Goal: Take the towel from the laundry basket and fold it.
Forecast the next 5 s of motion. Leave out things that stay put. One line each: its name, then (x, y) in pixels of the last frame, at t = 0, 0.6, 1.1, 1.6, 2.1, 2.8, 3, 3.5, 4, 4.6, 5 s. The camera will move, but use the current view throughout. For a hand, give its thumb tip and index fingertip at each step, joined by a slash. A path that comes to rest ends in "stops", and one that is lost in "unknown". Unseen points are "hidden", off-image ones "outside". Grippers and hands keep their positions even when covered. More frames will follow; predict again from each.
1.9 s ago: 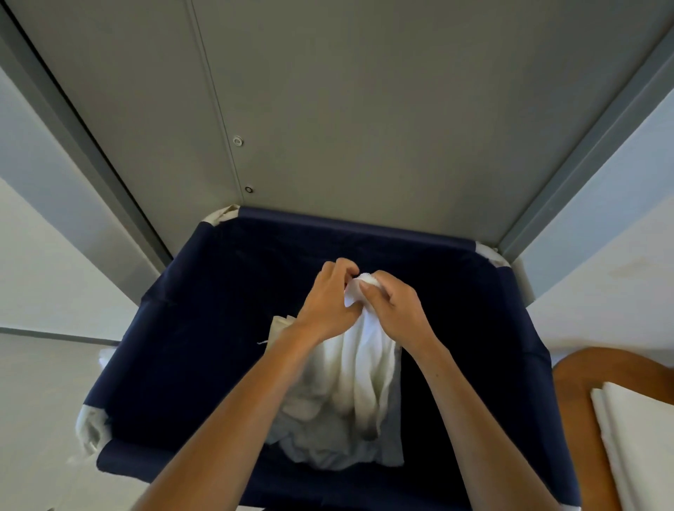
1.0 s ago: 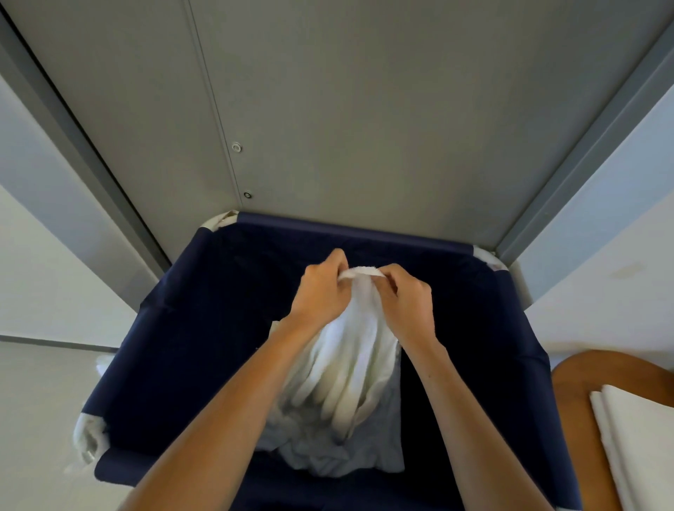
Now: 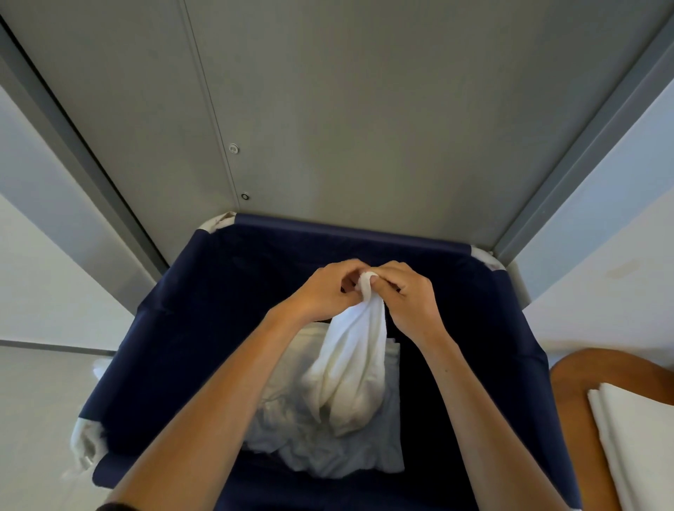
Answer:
white towel: (351, 356) (342, 360) (334, 365) (329, 374) (312, 365) (356, 398) (348, 397) (325, 384) (316, 382) (316, 386) (305, 400)
left hand: (364, 293)/(372, 277) (368, 284)/(365, 286) (333, 273)/(333, 277) (338, 293)/(341, 293) (229, 256)/(229, 260) (345, 338)/(349, 336) (341, 336)/(351, 332) (313, 328)/(323, 323) (301, 327)/(313, 319) (306, 330)/(321, 323) (300, 347)/(314, 340)
right hand: (374, 277)/(361, 274) (368, 322)/(369, 327) (357, 328)/(348, 324) (343, 367)/(345, 369) (376, 366)/(377, 375) (352, 352)/(355, 348) (363, 372)/(354, 355) (348, 369)/(337, 347) (343, 398)/(343, 384) (332, 401)/(337, 388) (350, 389)/(342, 359)

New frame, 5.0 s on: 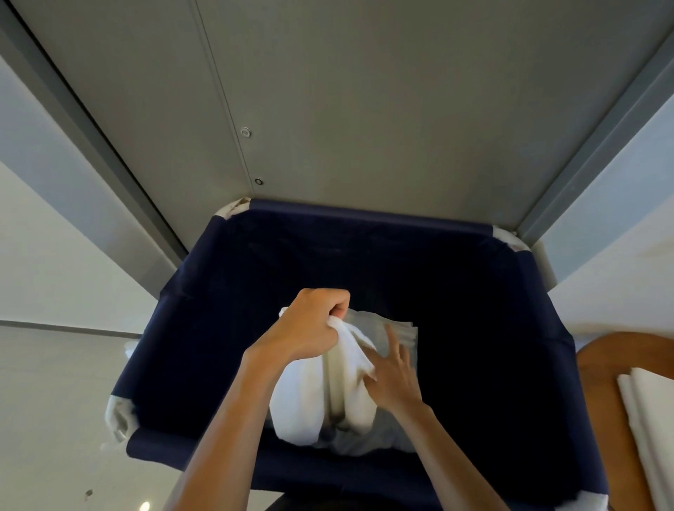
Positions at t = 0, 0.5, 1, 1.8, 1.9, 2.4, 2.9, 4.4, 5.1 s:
white towel: (321, 381) (330, 374) (352, 390) (351, 388) (357, 391) (371, 384) (344, 384) (403, 395) (398, 385)
left hand: (315, 329)/(328, 322) (278, 329)/(280, 315) (343, 341)/(347, 336) (341, 343)/(357, 338) (350, 343)/(366, 340) (350, 349)/(362, 343) (330, 346)/(341, 340) (378, 360)/(389, 361) (367, 354)/(381, 354)
right hand: (367, 371)/(359, 342) (369, 337)/(382, 345) (352, 341)/(356, 348) (369, 376)/(375, 373) (381, 373)/(393, 373) (408, 363)/(424, 366) (392, 372)/(403, 380) (449, 353)/(450, 350) (436, 336)/(437, 336)

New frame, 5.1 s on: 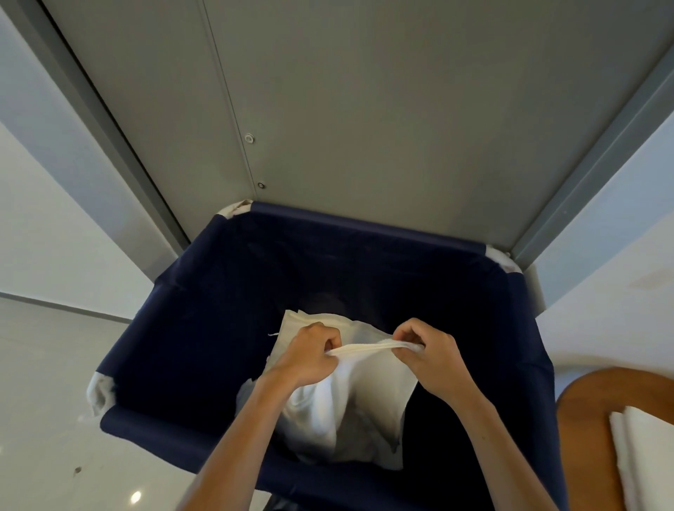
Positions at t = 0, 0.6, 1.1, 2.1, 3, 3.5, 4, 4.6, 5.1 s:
white towel: (350, 388) (329, 369) (330, 358) (316, 353) (310, 333) (318, 337) (329, 344) (328, 357) (317, 365)
left hand: (328, 355)/(338, 355) (319, 334)/(328, 334) (310, 344)/(313, 335) (289, 359)/(296, 346) (170, 341)/(173, 339) (182, 321)/(187, 317) (171, 324)/(186, 325) (199, 312)/(200, 324) (317, 322)/(318, 336)
right hand: (393, 344)/(393, 344) (370, 331)/(368, 333) (362, 294)/(352, 293) (359, 306)/(347, 300) (462, 285)/(459, 277) (485, 298)/(485, 296) (494, 318)/(490, 314) (479, 339)/(480, 350) (351, 324)/(354, 342)

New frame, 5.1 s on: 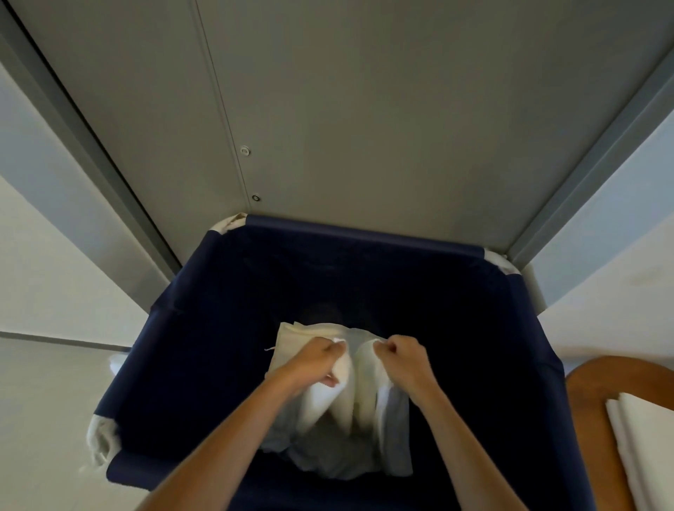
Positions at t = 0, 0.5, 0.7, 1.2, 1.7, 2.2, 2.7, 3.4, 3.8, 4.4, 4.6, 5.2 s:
white towel: (348, 388) (348, 396) (352, 391) (361, 385) (345, 385) (360, 401) (366, 411) (372, 396) (374, 386) (373, 374) (366, 373) (369, 379)
left hand: (342, 343)/(343, 356) (364, 347)/(374, 357) (367, 341)/(380, 356) (351, 347)/(363, 352) (351, 360)/(355, 347) (370, 367)/(374, 345) (377, 368)/(373, 359) (390, 360)/(385, 346) (352, 344)/(356, 340) (341, 351)/(333, 350) (318, 343)/(311, 336) (280, 350)/(292, 342)
right hand: (378, 342)/(385, 362) (357, 364)/(358, 349) (362, 351)/(371, 343) (384, 336)/(377, 337) (373, 341)/(366, 341) (389, 367)/(381, 361) (394, 367)/(385, 363) (403, 346)/(390, 341) (404, 344)/(390, 340) (413, 330)/(400, 324) (419, 328)/(407, 322) (426, 338)/(416, 332)

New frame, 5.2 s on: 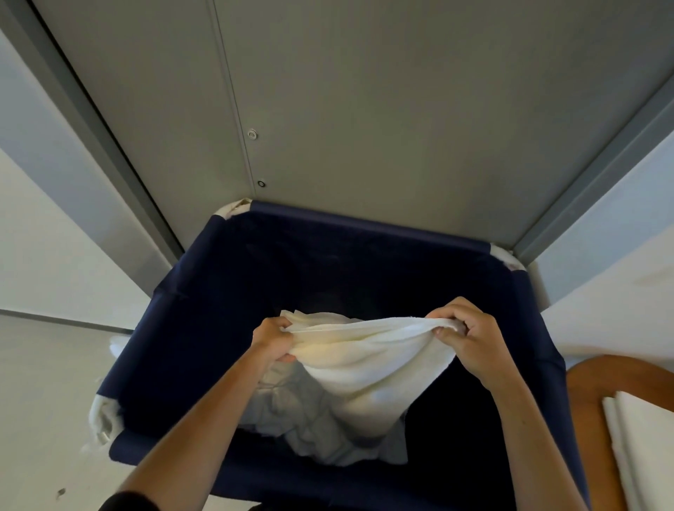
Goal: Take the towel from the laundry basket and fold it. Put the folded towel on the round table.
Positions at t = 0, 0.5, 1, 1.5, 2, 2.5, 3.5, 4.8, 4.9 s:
white towel: (374, 369) (368, 371) (346, 357) (351, 339) (363, 329) (453, 355) outside outside outside
left hand: (284, 338)/(296, 329) (274, 350)/(275, 343) (255, 301)/(267, 302) (273, 290)/(271, 280) (297, 267)/(288, 252) (401, 235)/(410, 220) outside outside outside
right hand: (434, 330)/(425, 324) (437, 334)/(429, 328) (437, 336)/(428, 330) (450, 297)/(448, 291) (465, 322)/(490, 291) (616, 337)/(633, 318) outside outside outside

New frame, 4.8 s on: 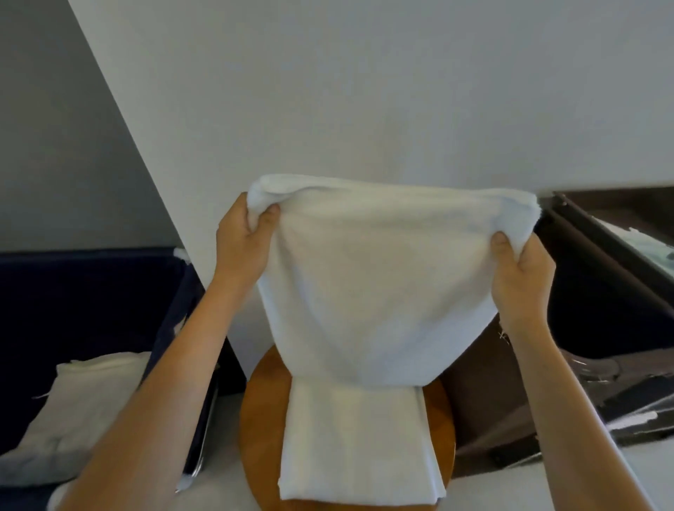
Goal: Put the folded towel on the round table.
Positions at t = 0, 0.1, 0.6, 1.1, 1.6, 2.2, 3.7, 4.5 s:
white towel: (379, 282) (380, 302) (363, 376) (354, 394) (344, 399) (344, 399) hidden hidden
left hand: (271, 202)/(278, 201) (278, 229)/(281, 229) (290, 318)/(291, 312) (291, 334)/(289, 334) (291, 392)/(296, 388) outside/(145, 501) outside outside
right hand: (499, 230)/(491, 243) (492, 256)/(486, 265) (444, 341)/(443, 346) (421, 342)/(427, 345) (383, 395)/(381, 394) (222, 448)/(229, 441) outside (4, 477)/(3, 489)

